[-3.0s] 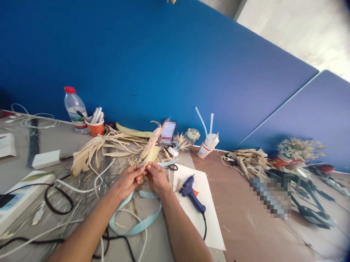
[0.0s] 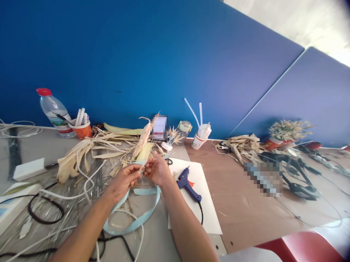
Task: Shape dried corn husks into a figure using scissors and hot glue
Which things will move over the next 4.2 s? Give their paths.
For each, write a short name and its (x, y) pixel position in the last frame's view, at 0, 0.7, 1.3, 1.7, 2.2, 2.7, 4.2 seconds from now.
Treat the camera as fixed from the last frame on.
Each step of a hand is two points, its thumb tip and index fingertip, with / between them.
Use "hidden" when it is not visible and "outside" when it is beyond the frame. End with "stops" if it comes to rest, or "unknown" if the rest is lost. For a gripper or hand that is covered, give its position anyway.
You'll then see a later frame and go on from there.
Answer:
small folded corn husk piece: (144, 167) (142, 169) (134, 161) (128, 155) (130, 157) (133, 157) (133, 183)
long thin corn husk strip: hidden hidden hidden (166, 190) (166, 190) hidden (149, 186)
left hand: (143, 172)/(144, 169) (144, 171)/(145, 168) (135, 165)/(136, 163) (129, 162)/(129, 161) (132, 164)/(130, 164) (134, 163)/(134, 164) (133, 189)/(126, 194)
right hand: (154, 152)/(150, 162) (147, 162)/(149, 164) (158, 153)/(159, 157) (158, 153)/(157, 152) (168, 174)/(166, 176) unknown

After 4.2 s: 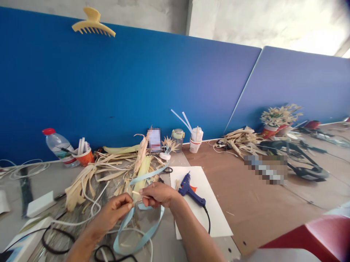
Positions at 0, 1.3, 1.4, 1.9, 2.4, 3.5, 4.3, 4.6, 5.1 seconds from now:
small folded corn husk piece: (135, 199) (132, 199) (131, 200) (112, 185) (127, 178) (120, 180) (116, 179) stops
long thin corn husk strip: (150, 198) (153, 206) (153, 208) (163, 201) (165, 194) (152, 191) stops
left hand: (135, 204)/(130, 210) (129, 207)/(130, 212) (127, 209)/(128, 214) (114, 195)/(113, 197) (130, 185)/(128, 186) (123, 186)/(121, 187) (119, 185)/(118, 185) stops
right hand: (140, 192)/(145, 204) (135, 198)/(141, 212) (134, 198)/(141, 213) (159, 166)/(153, 177) (158, 173)/(162, 167) (140, 188)/(140, 189) (136, 193)/(138, 195) (136, 189)/(134, 189) (129, 191)/(124, 189)

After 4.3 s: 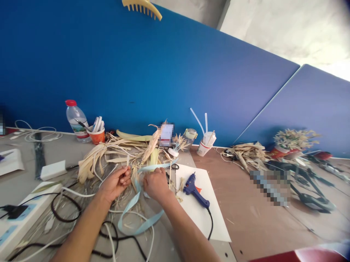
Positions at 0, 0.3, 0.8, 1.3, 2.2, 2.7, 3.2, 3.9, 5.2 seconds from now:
small folded corn husk piece: (128, 162) (128, 162) (129, 164) (129, 162) (121, 160) (121, 159) (121, 159) (121, 160) (131, 163)
left hand: (130, 169)/(129, 169) (130, 169)/(130, 169) (131, 169)/(131, 168) (131, 169)/(132, 168) (124, 166)/(123, 165) (124, 166)/(123, 165) (125, 167)/(124, 166) (129, 168)/(125, 166) (138, 170)/(132, 169)
right hand: (144, 180)/(145, 183) (145, 176)/(142, 176) (138, 177)/(133, 173) (141, 179)/(142, 182) (136, 181)/(134, 180) (132, 184)/(130, 181) (137, 181)/(136, 182) (137, 176)/(137, 177) (139, 169)/(138, 171)

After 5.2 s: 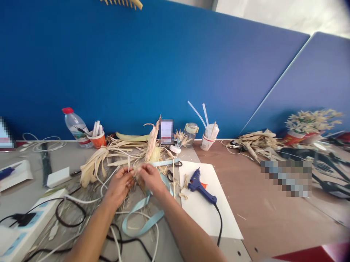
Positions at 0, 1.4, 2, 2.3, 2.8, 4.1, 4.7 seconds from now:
left hand: (137, 172)/(132, 171) (134, 174)/(133, 176) (139, 175)/(135, 175) (138, 174)/(135, 173) (139, 172)/(138, 172) (142, 177)/(140, 181) (140, 174)/(138, 178)
right hand: (138, 171)/(138, 172) (151, 168)/(154, 170) (154, 162)/(155, 165) (151, 163)/(153, 167) (147, 168)/(148, 171) (141, 178)/(143, 181) (162, 158)/(162, 162)

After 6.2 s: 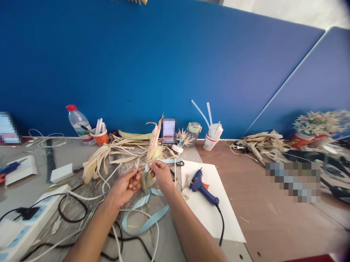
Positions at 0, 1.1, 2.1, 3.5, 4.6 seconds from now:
left hand: (139, 169)/(140, 170) (143, 172)/(142, 173) (144, 174)/(143, 170) (145, 174)/(143, 174) (140, 174)/(136, 174)
right hand: (150, 163)/(150, 168) (148, 170)/(147, 166) (149, 167)/(150, 171) (147, 167)/(148, 171) (170, 155)/(171, 160)

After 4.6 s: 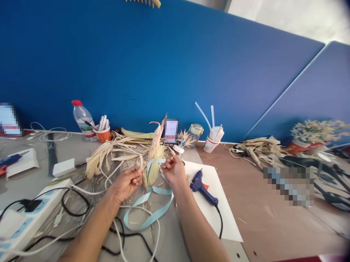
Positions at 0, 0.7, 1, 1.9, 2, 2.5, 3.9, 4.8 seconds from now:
black-handled scissors: (182, 164) (182, 164) (182, 164) (182, 164) (171, 173) (172, 172) (162, 175) (166, 178)
right hand: (173, 155)/(173, 160) (171, 152)/(171, 155) (175, 170)/(176, 170) (175, 171)/(174, 167) (174, 172)/(173, 165) (174, 174)/(172, 164) (156, 181)/(154, 179) (161, 183)/(159, 181)

